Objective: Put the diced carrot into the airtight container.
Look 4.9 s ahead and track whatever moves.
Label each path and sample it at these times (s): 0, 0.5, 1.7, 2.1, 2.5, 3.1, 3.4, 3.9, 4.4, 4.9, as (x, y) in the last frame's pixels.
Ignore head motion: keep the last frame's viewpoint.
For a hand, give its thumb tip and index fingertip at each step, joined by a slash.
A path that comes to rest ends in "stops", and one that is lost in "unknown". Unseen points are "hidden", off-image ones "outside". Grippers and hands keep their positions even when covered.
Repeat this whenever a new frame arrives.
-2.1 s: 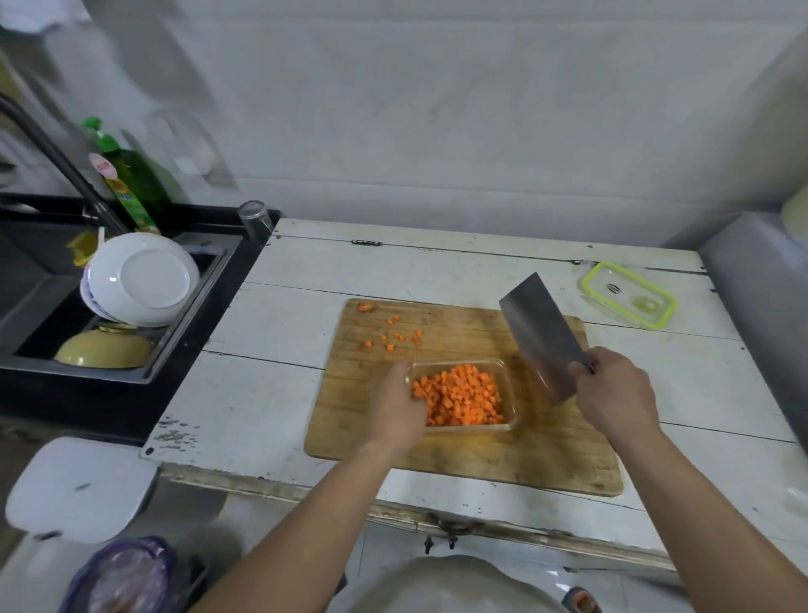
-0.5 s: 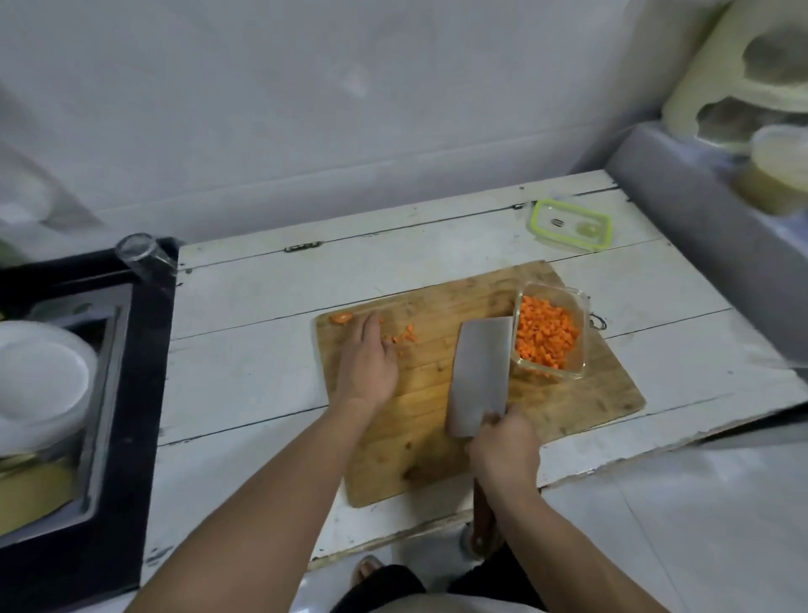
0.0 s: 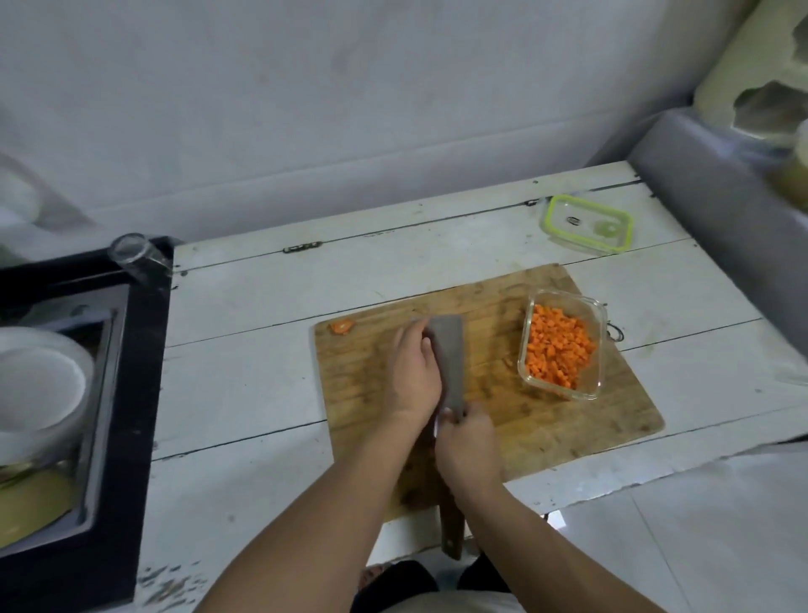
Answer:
glass container of diced carrot: (561, 344) (561, 344) (561, 344) (520, 349) (419, 330) (664, 294) (658, 295) stops
cleaver with wooden handle: (449, 373) (552, 374) (731, 261) (655, 241) (543, 338) (603, 296) stops
clear lid with green rim: (588, 224) (588, 224) (588, 224) (588, 224) (588, 224) (588, 224) (588, 224) (640, 196) (695, 272) (662, 285)
left hand: (423, 337)/(425, 317) (502, 328)/(526, 304) (496, 342)/(492, 339) (489, 370)/(498, 368) (389, 364)/(401, 365) (631, 275)/(634, 288) (568, 234)/(573, 217) (612, 198)/(612, 196) (643, 245)/(626, 250) (622, 278)/(613, 270)
right hand: (448, 406)/(444, 413) (529, 402)/(521, 407) (702, 295)/(708, 311) (651, 278)/(627, 271) (542, 406)/(523, 368) (726, 253)/(706, 256) (714, 251)/(700, 250) (726, 205)/(714, 199) (742, 249)/(731, 243) (707, 259)/(697, 255)

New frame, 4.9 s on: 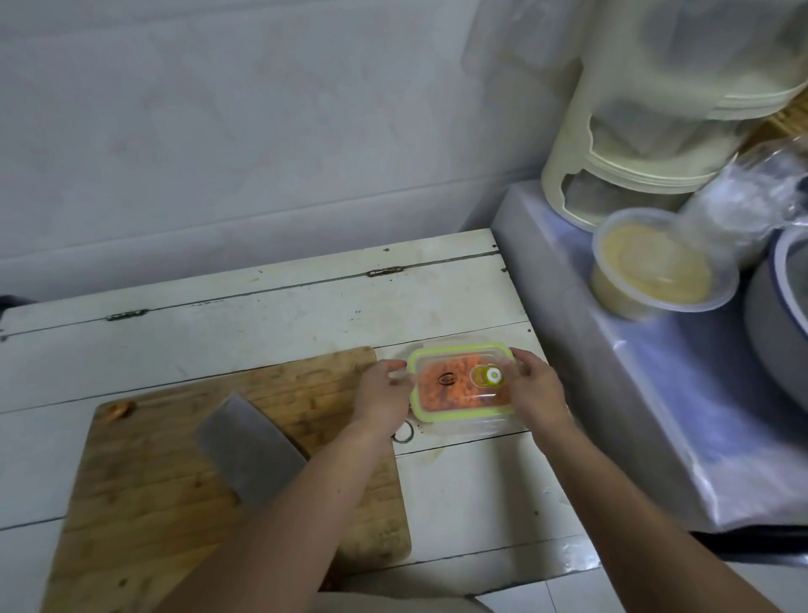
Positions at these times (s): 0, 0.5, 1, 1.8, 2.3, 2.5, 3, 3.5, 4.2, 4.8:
glass container of diced carrot: (463, 391) (463, 391) (463, 391) (463, 388) (442, 298) stops
cleaver with wooden handle: (252, 451) (252, 451) (252, 451) (252, 451) (252, 451) (252, 451) (186, 492) (46, 508) (27, 466) (23, 512)
clear lid with green rim: (462, 382) (469, 379) (467, 382) (464, 380) (442, 290) stops
carrot end piece: (120, 409) (120, 409) (120, 409) (120, 409) (120, 409) (120, 409) (120, 409) (120, 409) (127, 400) (103, 436)
left hand: (410, 375)/(408, 363) (477, 411)/(456, 337) (470, 428)/(460, 336) (420, 408)/(423, 410) (406, 306)/(395, 310) (392, 310)/(381, 310) (80, 520)/(104, 505) (53, 435)/(70, 415) (109, 437)/(121, 406) (21, 511)/(49, 468)
right hand: (502, 359)/(498, 352) (501, 358)/(502, 352) (477, 428)/(464, 334) (507, 392)/(508, 386) (477, 298)/(489, 284) (483, 294)/(498, 274) (267, 556)/(291, 487) (187, 522)/(170, 538) (148, 486)/(138, 502) (162, 521)/(151, 548)

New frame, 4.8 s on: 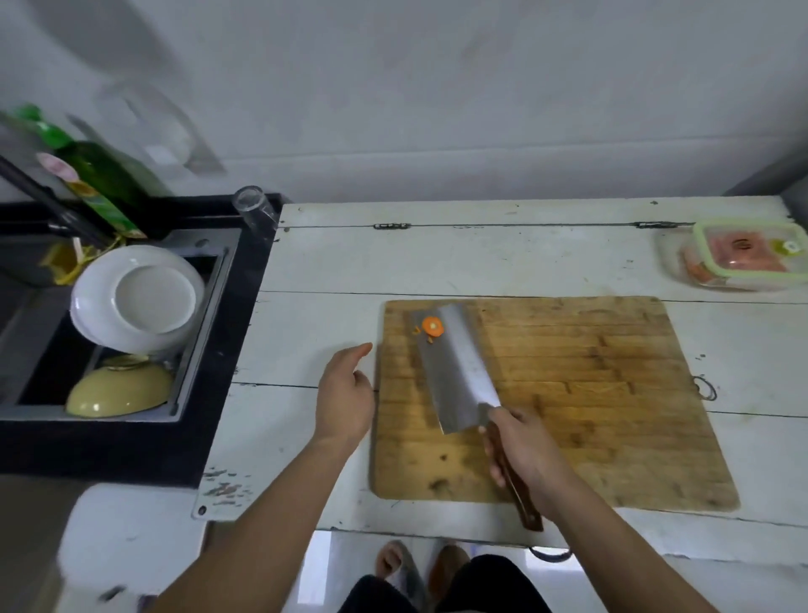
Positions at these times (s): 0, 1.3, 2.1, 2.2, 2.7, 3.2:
cleaver with wooden handle: (456, 368) outside outside outside outside (613, 414)
carrot end piece: (432, 326) outside outside outside hidden hidden
left hand: (350, 375)/(367, 345) outside outside outside outside (367, 478)/(367, 497)
right hand: (490, 413)/(480, 434) outside outside outside outside (620, 489)/(610, 437)

